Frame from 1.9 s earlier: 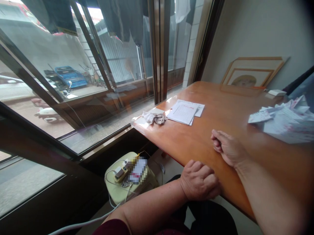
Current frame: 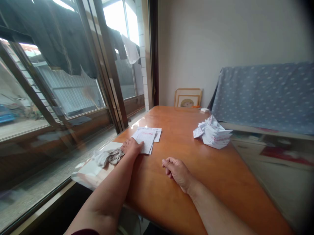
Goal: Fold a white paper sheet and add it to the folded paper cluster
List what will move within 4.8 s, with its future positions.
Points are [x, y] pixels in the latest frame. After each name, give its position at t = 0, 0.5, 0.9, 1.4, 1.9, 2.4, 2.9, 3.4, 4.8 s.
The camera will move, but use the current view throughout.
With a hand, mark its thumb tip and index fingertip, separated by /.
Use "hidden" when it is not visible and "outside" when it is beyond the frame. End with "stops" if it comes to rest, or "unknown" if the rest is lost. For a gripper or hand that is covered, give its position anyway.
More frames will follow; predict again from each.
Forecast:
white paper sheet with red writing: [144, 140] [148, 143] [147, 143] [146, 145] [145, 145] [147, 144] [154, 156] [158, 158] [164, 154]
left hand: [143, 141]/[134, 140] [147, 144]/[138, 142] [151, 144]/[145, 141] [154, 157]/[150, 151] [152, 155]/[150, 156] [149, 154]/[149, 156] [165, 161]/[162, 163] [171, 166]/[167, 169] [156, 161]/[145, 151]
right hand: [164, 160]/[164, 168] [164, 160]/[164, 168] [164, 160]/[165, 167] [165, 161]/[165, 168] [165, 161]/[165, 168] [164, 162]/[165, 168] [171, 161]/[172, 149] [174, 167]/[170, 164] [178, 160]/[179, 154]

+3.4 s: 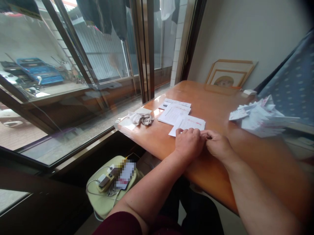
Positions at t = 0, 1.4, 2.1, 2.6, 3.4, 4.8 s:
white paper sheet with red writing: [188, 127] [197, 124] [199, 126] [198, 129] [205, 130] [212, 144]
left hand: [205, 136]/[197, 138] [188, 128]/[177, 117] [179, 126]/[180, 119] [167, 122]/[167, 113] [201, 148]/[204, 134] [208, 158]/[208, 158]
right hand: [203, 138]/[199, 135] [211, 133]/[212, 128] [213, 134]/[213, 127] [213, 134]/[212, 126] [219, 132]/[217, 129] [238, 121]/[229, 128]

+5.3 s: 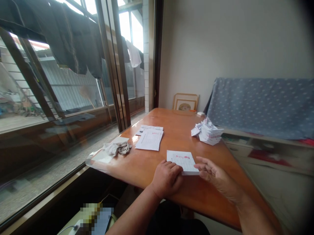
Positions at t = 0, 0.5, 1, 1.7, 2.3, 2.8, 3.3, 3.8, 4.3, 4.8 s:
white paper sheet with red writing: [182, 162] [188, 164] [185, 166] [186, 166] [185, 166] [182, 163] stops
left hand: [180, 177]/[181, 175] [173, 159]/[169, 153] [177, 166]/[175, 156] [195, 183]/[189, 174] [195, 183]/[186, 166] [192, 180]/[187, 167] [191, 180]/[186, 167] [192, 180]/[187, 166] [194, 181]/[188, 165] [193, 183]/[189, 166]
right hand: [202, 171]/[197, 160] [201, 169]/[195, 162] [198, 167]/[201, 172] [202, 167]/[203, 162] [203, 166]/[204, 162] [203, 164]/[202, 162] [203, 164]/[201, 162] [202, 163]/[200, 161] [191, 150]/[191, 150] [192, 156]/[192, 155]

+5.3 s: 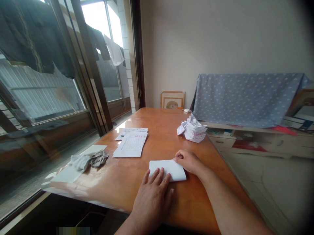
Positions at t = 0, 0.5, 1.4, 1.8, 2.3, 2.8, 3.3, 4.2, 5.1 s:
white paper sheet with red writing: [167, 170] [167, 167] [171, 159] [171, 156] [170, 155] [167, 161] [168, 165] [171, 166] [168, 167]
left hand: [171, 192]/[172, 175] [164, 178]/[171, 173] [166, 154]/[164, 147] [159, 144]/[157, 143] [161, 149]/[158, 144] [157, 155]/[156, 145] [155, 161]/[156, 146] [176, 174]/[180, 172] [177, 178]/[179, 175]
right hand: [176, 159]/[177, 160] [177, 152]/[180, 155] [180, 154]/[179, 144] [180, 150]/[180, 141] [180, 146]/[179, 143] [179, 158]/[178, 147] [180, 161]/[178, 150] [185, 159]/[182, 152] [182, 172]/[173, 165]

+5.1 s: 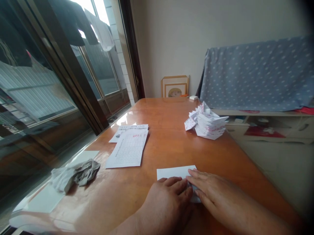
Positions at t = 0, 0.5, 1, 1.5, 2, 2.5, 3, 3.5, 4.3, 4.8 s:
white paper sheet with red writing: [178, 183] [178, 184] [180, 186] [180, 186] [179, 185] [178, 183] [178, 184] [178, 184] [180, 188] [181, 188]
left hand: [195, 207]/[197, 199] [184, 197]/[183, 194] [184, 200]/[183, 191] [186, 201]/[182, 187] [184, 200]/[182, 187] [181, 197]/[181, 184] [179, 194]/[181, 187] [173, 187]/[178, 187] [170, 194]/[177, 188] [171, 197]/[176, 188]
right hand: [199, 189]/[185, 177] [202, 193]/[188, 177] [207, 202]/[190, 181] [206, 199]/[188, 181] [205, 195]/[188, 180] [204, 192]/[186, 177] [204, 192]/[188, 178] [203, 192]/[187, 179] [203, 196]/[185, 182] [199, 195]/[187, 179]

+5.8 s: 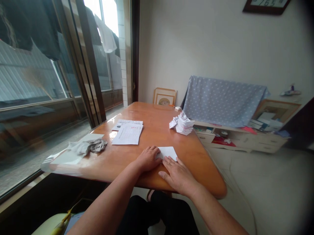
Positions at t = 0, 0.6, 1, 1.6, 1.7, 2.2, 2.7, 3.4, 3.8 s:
left hand: [160, 159]/[160, 155] [160, 160]/[160, 155] [156, 157]/[160, 155] [160, 149]/[159, 154] [160, 147]/[159, 153] [160, 151]/[159, 155] [159, 161]/[162, 154] [159, 162]/[161, 154] [162, 162]/[165, 158]
right hand: [161, 173]/[162, 161] [173, 170]/[176, 160] [163, 172]/[170, 161] [143, 177]/[152, 159] [142, 178]/[152, 159] [139, 182]/[149, 160] [159, 175]/[166, 162] [172, 170]/[174, 161] [172, 170]/[174, 163]

